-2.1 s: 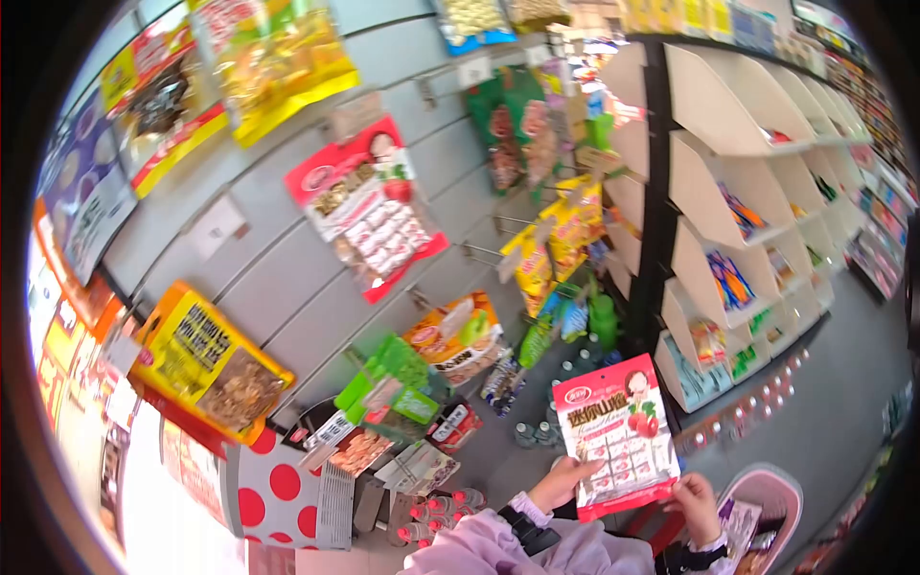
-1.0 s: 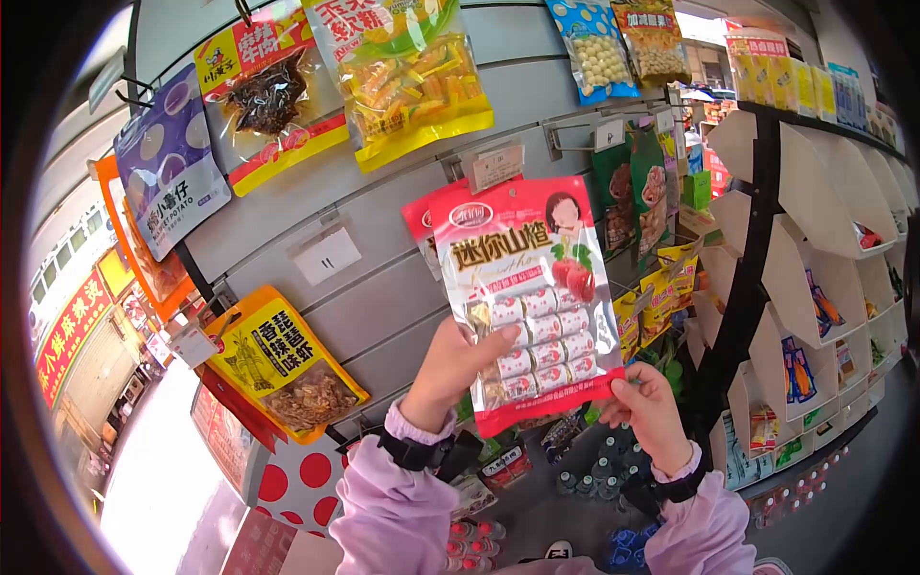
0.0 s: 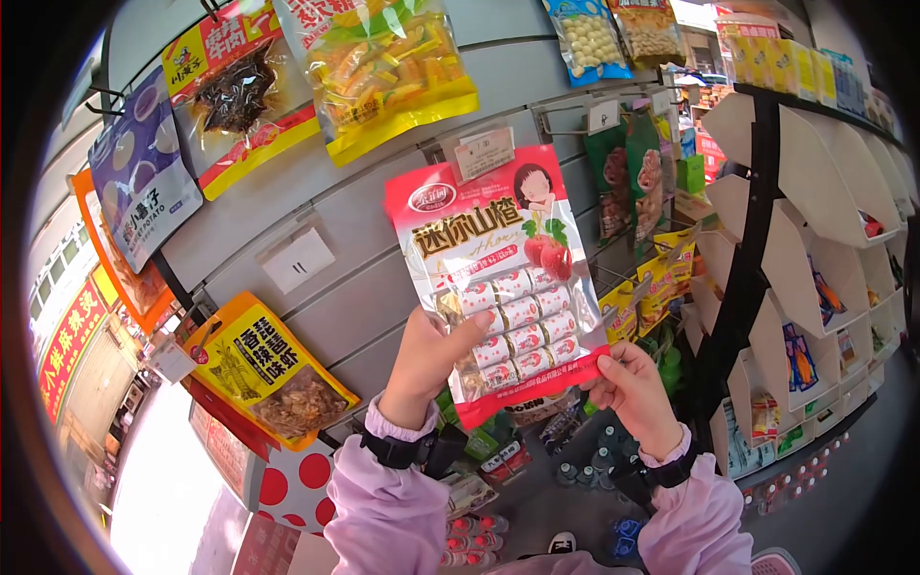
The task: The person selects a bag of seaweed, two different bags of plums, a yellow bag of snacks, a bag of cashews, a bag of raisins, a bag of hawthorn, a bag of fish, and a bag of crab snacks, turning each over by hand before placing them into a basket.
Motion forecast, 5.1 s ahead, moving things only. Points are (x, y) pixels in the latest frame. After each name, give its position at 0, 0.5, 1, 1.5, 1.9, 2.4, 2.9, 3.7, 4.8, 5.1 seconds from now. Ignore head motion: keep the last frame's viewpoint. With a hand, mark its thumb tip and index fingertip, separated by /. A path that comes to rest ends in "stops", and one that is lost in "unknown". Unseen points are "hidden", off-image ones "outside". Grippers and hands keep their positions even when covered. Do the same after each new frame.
red and white hawthorn snack bag: (499, 285) (497, 285) (503, 292) (499, 274) (488, 257) (508, 253) stops
purple and white fish snack bag: outside outside outside outside outside outside outside hidden (530, 458) (443, 431)
left hand: (487, 316)/(482, 281) (483, 313)/(481, 277) (485, 316)/(485, 281) (498, 317)/(495, 287) (498, 318)/(488, 282) (628, 484)/(637, 462) (661, 542)/(671, 533) (664, 570)/(672, 562) (468, 525)/(471, 488) (389, 509)/(386, 467)
right hand: (607, 357)/(605, 362) (620, 359)/(615, 365) (631, 369)/(625, 372) (614, 364)/(602, 359) (616, 446)/(605, 438) (724, 545)/(724, 538) unknown

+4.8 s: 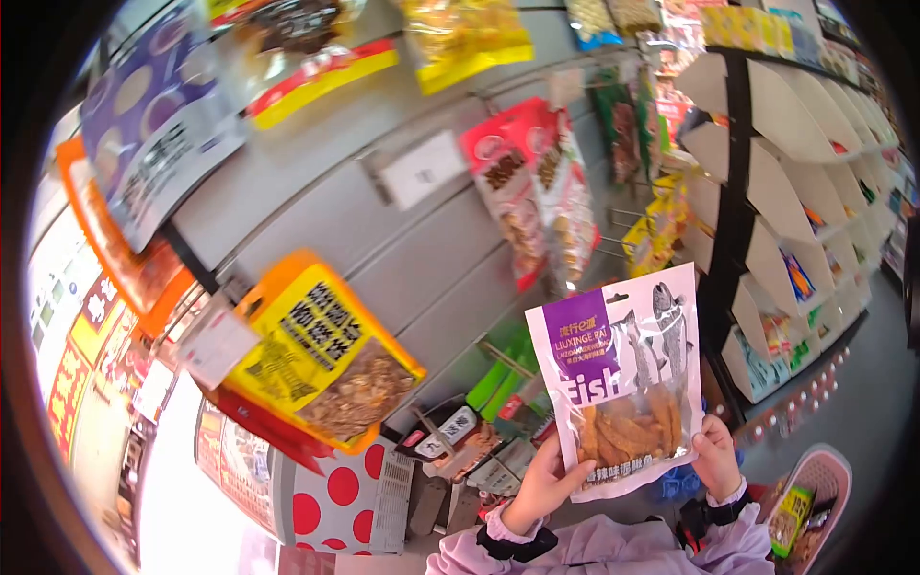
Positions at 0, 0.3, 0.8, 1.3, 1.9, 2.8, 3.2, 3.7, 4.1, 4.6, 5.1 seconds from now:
purple and white fish snack bag: (621, 381) (534, 377) (483, 326) (492, 282) (490, 281) (468, 267) stops
left hand: (591, 463)/(581, 425) (515, 473)/(496, 428) (456, 438)/(428, 385) (452, 407)/(426, 352) (446, 412)/(419, 355) (436, 412)/(396, 364) (469, 463)/(468, 440) (631, 485)/(643, 472) (693, 493)/(700, 482) (736, 485)/(739, 475) (754, 494)/(756, 485)
right hand: (696, 437)/(701, 437) (633, 421)/(638, 423) (583, 373)/(586, 373) (595, 349)/(596, 353) (580, 349)/(582, 351) (582, 382)/(585, 340) (621, 436)/(612, 416) (716, 504)/(712, 493) (780, 541)/(783, 537) (778, 546)/(778, 554) (791, 537)/(791, 540)

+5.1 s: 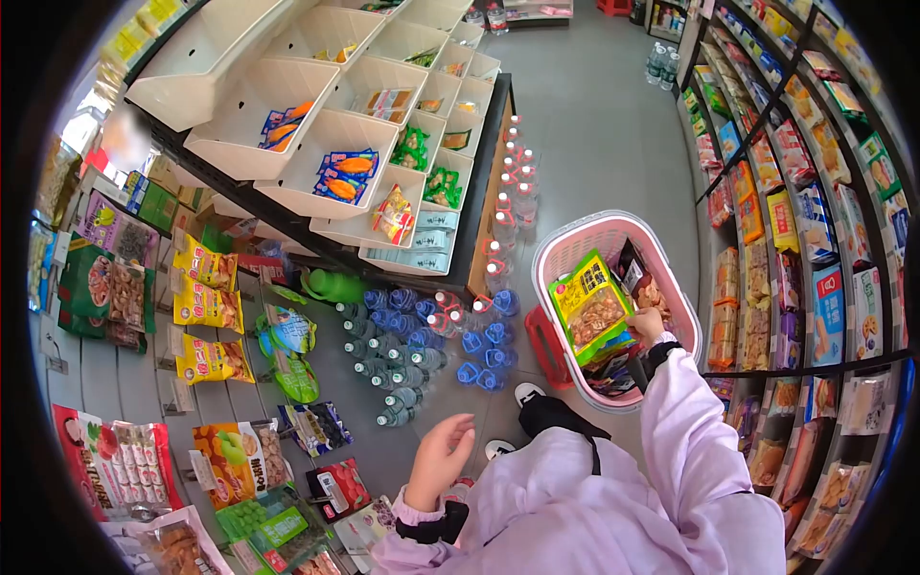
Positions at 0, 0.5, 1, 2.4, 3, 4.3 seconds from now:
green and yellow crab snack bag: (592, 306) (611, 270) (337, 373) outside outside hidden
left hand: (471, 435)/(469, 418) (484, 453)/(486, 434) (346, 494)/(330, 447) unknown
right hand: (625, 318)/(628, 320) (663, 304)/(664, 308) (448, 419)/(445, 409) outside outside outside

